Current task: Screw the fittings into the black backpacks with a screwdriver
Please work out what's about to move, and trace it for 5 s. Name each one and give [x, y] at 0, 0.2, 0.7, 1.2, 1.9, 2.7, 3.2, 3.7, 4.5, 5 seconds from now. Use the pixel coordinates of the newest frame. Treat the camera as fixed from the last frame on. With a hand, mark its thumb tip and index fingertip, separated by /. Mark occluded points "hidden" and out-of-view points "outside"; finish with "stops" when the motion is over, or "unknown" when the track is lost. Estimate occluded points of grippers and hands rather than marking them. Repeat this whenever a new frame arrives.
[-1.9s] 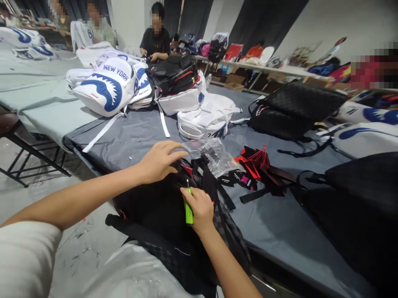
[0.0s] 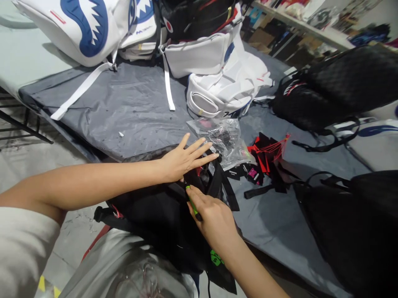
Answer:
green-handled screwdriver: [192, 201] [197, 203] [200, 198] [201, 196] [198, 198] [200, 199] [195, 197] [178, 190] [177, 183] [175, 180]
left hand: [182, 181]/[216, 155] [183, 178]/[220, 159] [184, 178]/[212, 146] [185, 177]/[209, 146] [186, 171]/[207, 147] [187, 175]/[206, 147] [184, 177]/[207, 147] [161, 173]/[189, 137] [161, 161]/[189, 139] [161, 160]/[189, 140]
right hand: [193, 201]/[187, 190] [195, 201]/[188, 190] [194, 197]/[187, 188] [194, 195]/[196, 189] [206, 200]/[187, 194] [207, 201]/[188, 194] [204, 200]/[186, 192] [181, 192]/[172, 184] [177, 184]/[174, 176] [173, 181]/[174, 176]

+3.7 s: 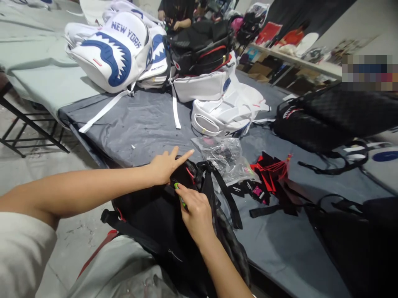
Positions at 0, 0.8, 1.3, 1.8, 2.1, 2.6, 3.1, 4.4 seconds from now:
green-handled screwdriver: [181, 197] [180, 191] [178, 187] [181, 190] [180, 190] [179, 190] [179, 189] [314, 229]
black checkered backpack: [174, 225] [173, 221] [170, 217] [171, 218] [170, 218] [169, 217] [170, 218] [170, 211]
left hand: [166, 182]/[191, 151] [167, 171]/[192, 153] stops
right hand: [184, 200]/[176, 191] [180, 191]/[178, 184] [177, 189]/[178, 184] [178, 192]/[177, 185] [178, 191]/[175, 184] [178, 192]/[175, 184] [178, 192]/[175, 184] [280, 206]/[280, 203]

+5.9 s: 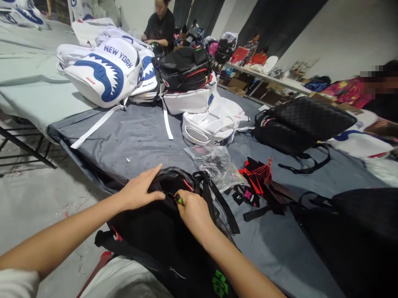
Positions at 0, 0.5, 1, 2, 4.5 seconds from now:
green-handled screwdriver: [180, 199] [171, 195] [166, 180] [166, 218] hidden
black checkered backpack: [167, 236] [163, 231] [163, 235] [176, 222] hidden
left hand: [163, 191]/[161, 162] [157, 195]/[156, 168] [154, 189]/[154, 168] [144, 192]/[157, 182] unknown
right hand: [182, 200]/[177, 202] [169, 192]/[166, 192] [160, 182]/[162, 187] [167, 220]/[156, 208] unknown

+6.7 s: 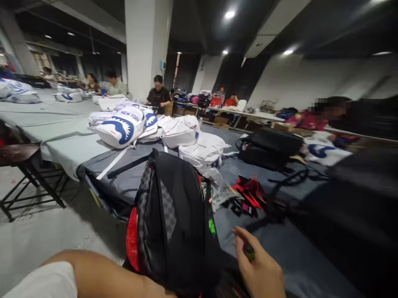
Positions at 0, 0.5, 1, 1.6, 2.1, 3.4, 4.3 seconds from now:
green-handled screwdriver: [248, 248] [227, 261] [212, 234] [222, 247] [213, 248] hidden [219, 230]
black checkered backpack: [174, 223] [177, 232] [172, 233] [183, 244] [179, 240] [174, 220] [173, 216]
left hand: outside [179, 222]/[185, 210] [212, 220]/[205, 207] [204, 233]/[201, 220] [183, 205]/[185, 193] [194, 215]/[193, 209] [195, 224]/[199, 208]
right hand: [234, 239]/[231, 229] [217, 250]/[225, 246] [201, 233]/[212, 226] [204, 244]/[216, 227] [200, 241]/[212, 231] [203, 223]/[202, 226] [211, 221]/[214, 220]

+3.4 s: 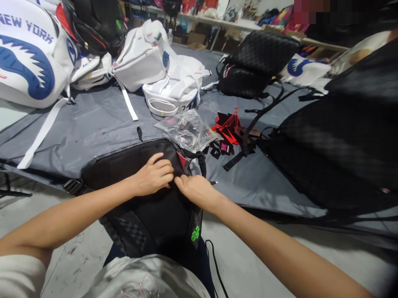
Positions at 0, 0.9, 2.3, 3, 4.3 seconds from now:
green-handled screwdriver: hidden [203, 191] [205, 179] [202, 177] [187, 225]
black checkered backpack: [146, 199] [143, 195] [144, 192] [145, 193] [172, 228]
left hand: [172, 183]/[169, 176] [174, 188]/[177, 171] [178, 183]/[177, 184] [180, 186]/[177, 182] [166, 178]/[178, 150]
right hand: [183, 183]/[183, 185] [193, 185]/[196, 180] [189, 177]/[189, 182] [187, 177]/[188, 181] [177, 212]/[173, 206]

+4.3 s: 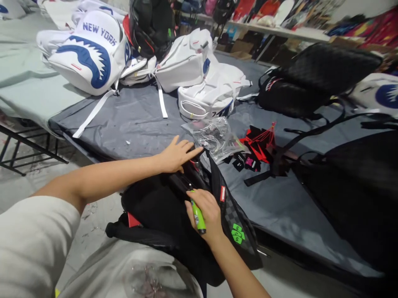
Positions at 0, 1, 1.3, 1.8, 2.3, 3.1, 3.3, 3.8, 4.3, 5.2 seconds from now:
green-handled screwdriver: [198, 215] [204, 195] [204, 195] [199, 191] [196, 188] [197, 191] [197, 192] [197, 192] [196, 189] hidden
black checkered backpack: [180, 217] [179, 210] [177, 207] [178, 210] [178, 207] [180, 204] [179, 204] [179, 204] [178, 202] [178, 184]
left hand: [184, 173]/[203, 149] [190, 175]/[209, 152] [186, 183]/[211, 154] [187, 173]/[208, 154] [185, 174]/[201, 149] [186, 172]/[200, 149] [185, 171]/[199, 149] [185, 171]/[200, 149] [186, 170]/[199, 149] [188, 180]/[200, 150]
right hand: [189, 203]/[188, 195] [196, 191]/[192, 184] [197, 191]/[195, 185] [195, 190]/[192, 183] [192, 189]/[189, 182] stops

